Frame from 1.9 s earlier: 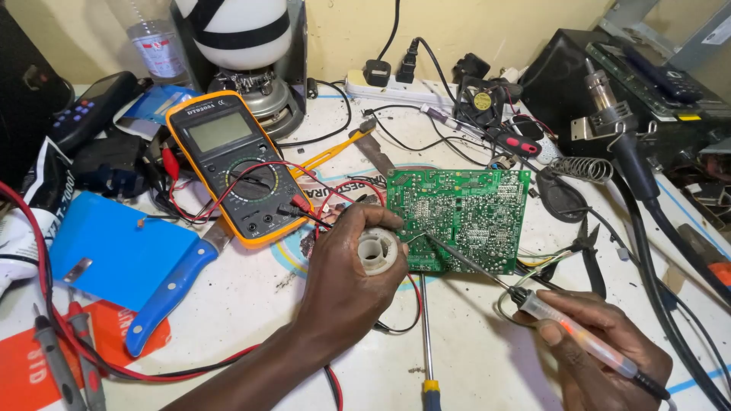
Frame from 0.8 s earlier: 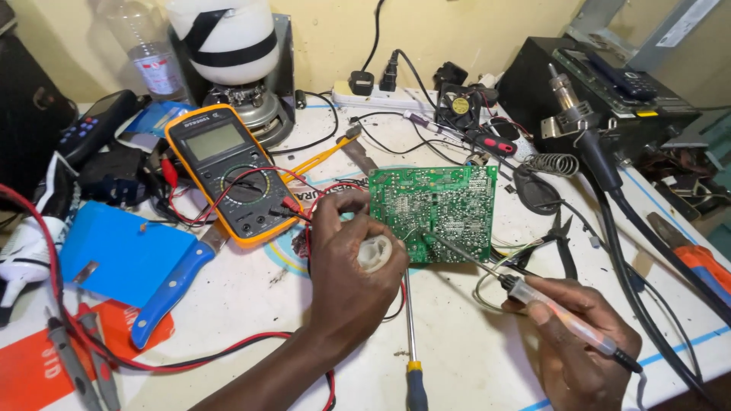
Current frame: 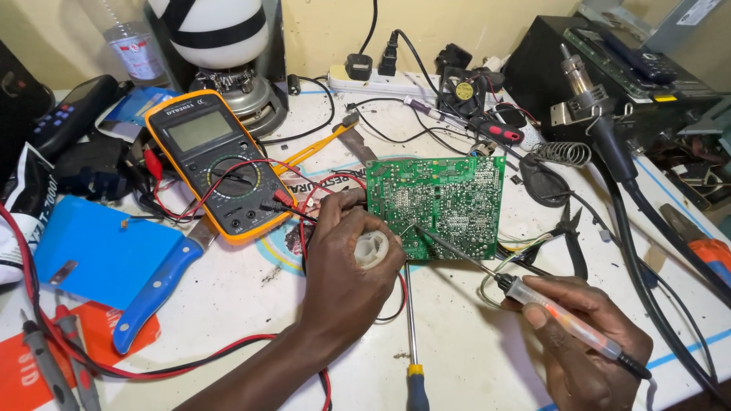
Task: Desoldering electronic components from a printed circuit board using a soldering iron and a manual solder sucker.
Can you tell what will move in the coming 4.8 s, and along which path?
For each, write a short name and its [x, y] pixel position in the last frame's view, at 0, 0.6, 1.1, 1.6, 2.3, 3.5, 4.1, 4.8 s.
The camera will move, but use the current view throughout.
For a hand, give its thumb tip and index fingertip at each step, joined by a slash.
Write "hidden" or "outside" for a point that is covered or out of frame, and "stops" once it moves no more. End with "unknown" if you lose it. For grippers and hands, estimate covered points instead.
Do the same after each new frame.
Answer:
green printed circuit board: [434, 209] [436, 211] [430, 189] [431, 195] stops
soldering iron with translucent handle: [530, 300] [603, 237] [529, 169] [552, 197] [543, 247] stops
small white spool of solder wire: [370, 248] [366, 248] [354, 234] [355, 232] [355, 234] [362, 237] stops
left hand: [392, 243]/[392, 240] [393, 244]/[401, 245] [389, 232]/[389, 232] [386, 228]/[387, 228] [383, 229]/[383, 229] stops
right hand: [533, 313]/[537, 280] [653, 265]/[605, 235] [479, 197]/[504, 139] [578, 180]/[563, 190] [546, 244]/[536, 238] stops

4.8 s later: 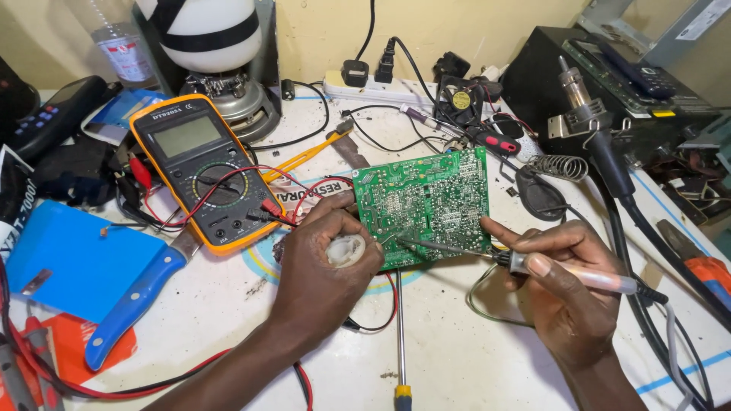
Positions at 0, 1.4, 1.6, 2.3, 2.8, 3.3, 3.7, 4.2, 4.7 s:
soldering iron with translucent handle: [533, 267] [517, 268] [517, 268] [519, 268] [515, 276] [516, 275] [515, 277] [515, 276] [518, 271]
right hand: [538, 261]/[527, 256] [517, 273]/[511, 247] [517, 276]/[513, 248] [522, 268]/[511, 248] [509, 276]/[507, 256] [514, 277]/[514, 255] [513, 277]/[512, 258] [512, 279]/[511, 257] [519, 274]/[515, 254]

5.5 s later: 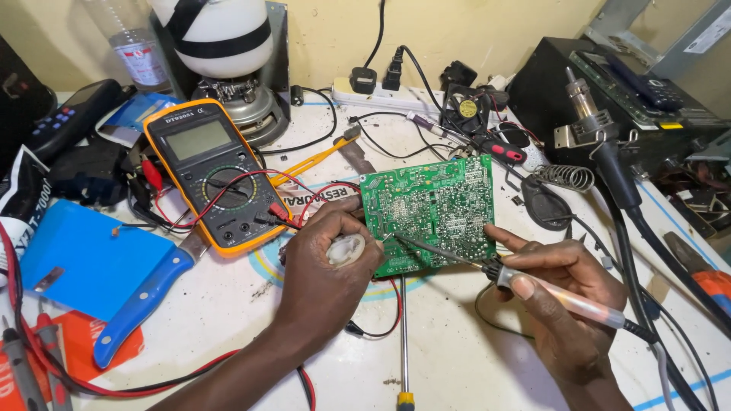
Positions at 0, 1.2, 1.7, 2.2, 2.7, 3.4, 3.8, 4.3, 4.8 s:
soldering iron with translucent handle: [522, 283] [556, 242] [546, 272] [536, 276] [531, 276] stops
right hand: [522, 284]/[519, 264] [572, 243]/[557, 224] [547, 270]/[541, 263] [531, 275]/[532, 267] [527, 276]/[528, 265] [524, 279]/[525, 265] [524, 278]/[525, 264] stops

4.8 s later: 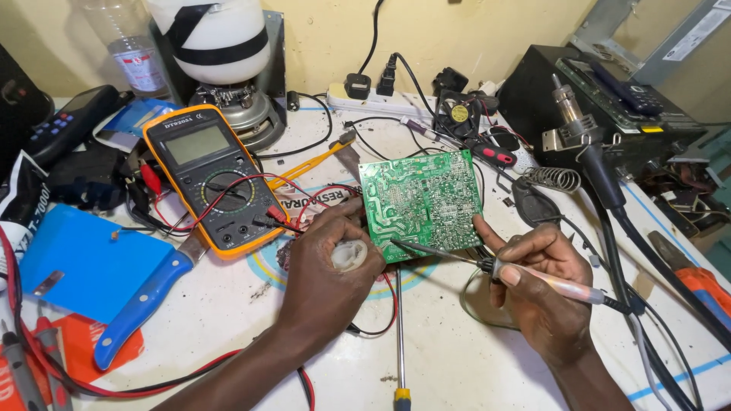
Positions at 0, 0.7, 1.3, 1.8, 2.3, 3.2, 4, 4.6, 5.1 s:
soldering iron with translucent handle: [516, 274] [517, 275] [534, 268] [533, 270] [531, 276] [530, 278] [532, 278] stops
small white spool of solder wire: [348, 255] [349, 256] [351, 252] [360, 256] [365, 263] [366, 266] [368, 264] [371, 263] [376, 259]
left hand: [373, 255]/[375, 253] [373, 255]/[375, 253] [376, 248]/[377, 248] [383, 253]/[385, 254] [386, 256]/[389, 256] [390, 260]/[389, 259] [389, 257]/[390, 259] stops
right hand: [510, 270]/[513, 262] [510, 272]/[512, 264] [527, 262]/[524, 258] [529, 265]/[526, 261] [523, 268]/[523, 268] [524, 271]/[526, 266] [524, 271]/[526, 266] [533, 268]/[533, 267] [529, 267]/[531, 265]

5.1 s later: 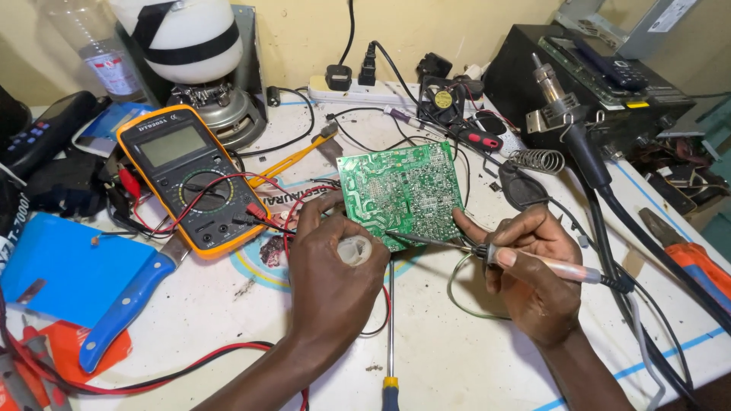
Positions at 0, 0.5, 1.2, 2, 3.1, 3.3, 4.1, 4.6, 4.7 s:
small white spool of solder wire: [354, 250] [355, 250] [327, 242] [345, 252] [351, 256] [352, 256] [339, 257] [336, 260] [332, 256]
left hand: [371, 245]/[373, 248] [370, 245]/[372, 249] [357, 231]/[358, 234] [364, 249]/[360, 247] [367, 250]/[363, 248] [366, 249]/[364, 248] [365, 248]/[361, 248] [361, 252]/[357, 251] [356, 247]/[356, 246]
right hand: [503, 250]/[506, 249] [501, 252]/[506, 249] [514, 245]/[514, 245] [499, 263]/[499, 251] [496, 260]/[496, 250] stops

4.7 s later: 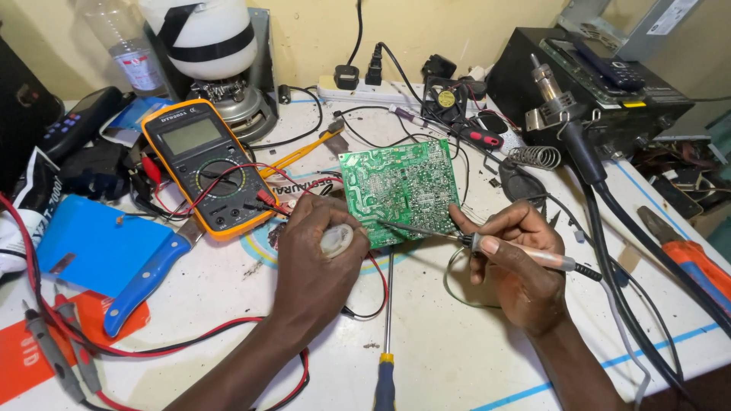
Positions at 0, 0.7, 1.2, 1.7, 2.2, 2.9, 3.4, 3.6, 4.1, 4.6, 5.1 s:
green printed circuit board: [400, 194] [400, 201] [397, 198] [411, 193] [408, 190] [408, 190] [404, 195] [404, 195] [404, 194] [387, 173] [384, 179]
soldering iron with translucent handle: [493, 248] [563, 198] [453, 150] [451, 151] [444, 160] [447, 150] [484, 127] [482, 127] [483, 128] [475, 118] [462, 142]
small white spool of solder wire: [336, 240] [317, 212] [318, 216] [358, 185] [368, 186] [349, 202] [321, 209] [322, 211] [323, 211] [305, 176] [311, 195]
left hand: [358, 232]/[358, 231] [354, 216]/[344, 176] [355, 214]/[344, 174] [392, 196]/[379, 139] [404, 192]/[392, 144] [392, 188]/[384, 192] [361, 198]/[350, 215] [364, 200]/[356, 214] [365, 200]/[359, 214] [346, 160]/[337, 181] [352, 182]/[342, 199]
right hand: [485, 245]/[486, 234] [572, 189]/[573, 182] [408, 166]/[416, 128] [416, 175]/[426, 137] [411, 184]/[416, 151] [441, 166]/[435, 141] [452, 184]/[472, 112] [451, 183]/[471, 113] [450, 183]/[470, 113] [432, 163]/[464, 104] [432, 180]/[447, 126]

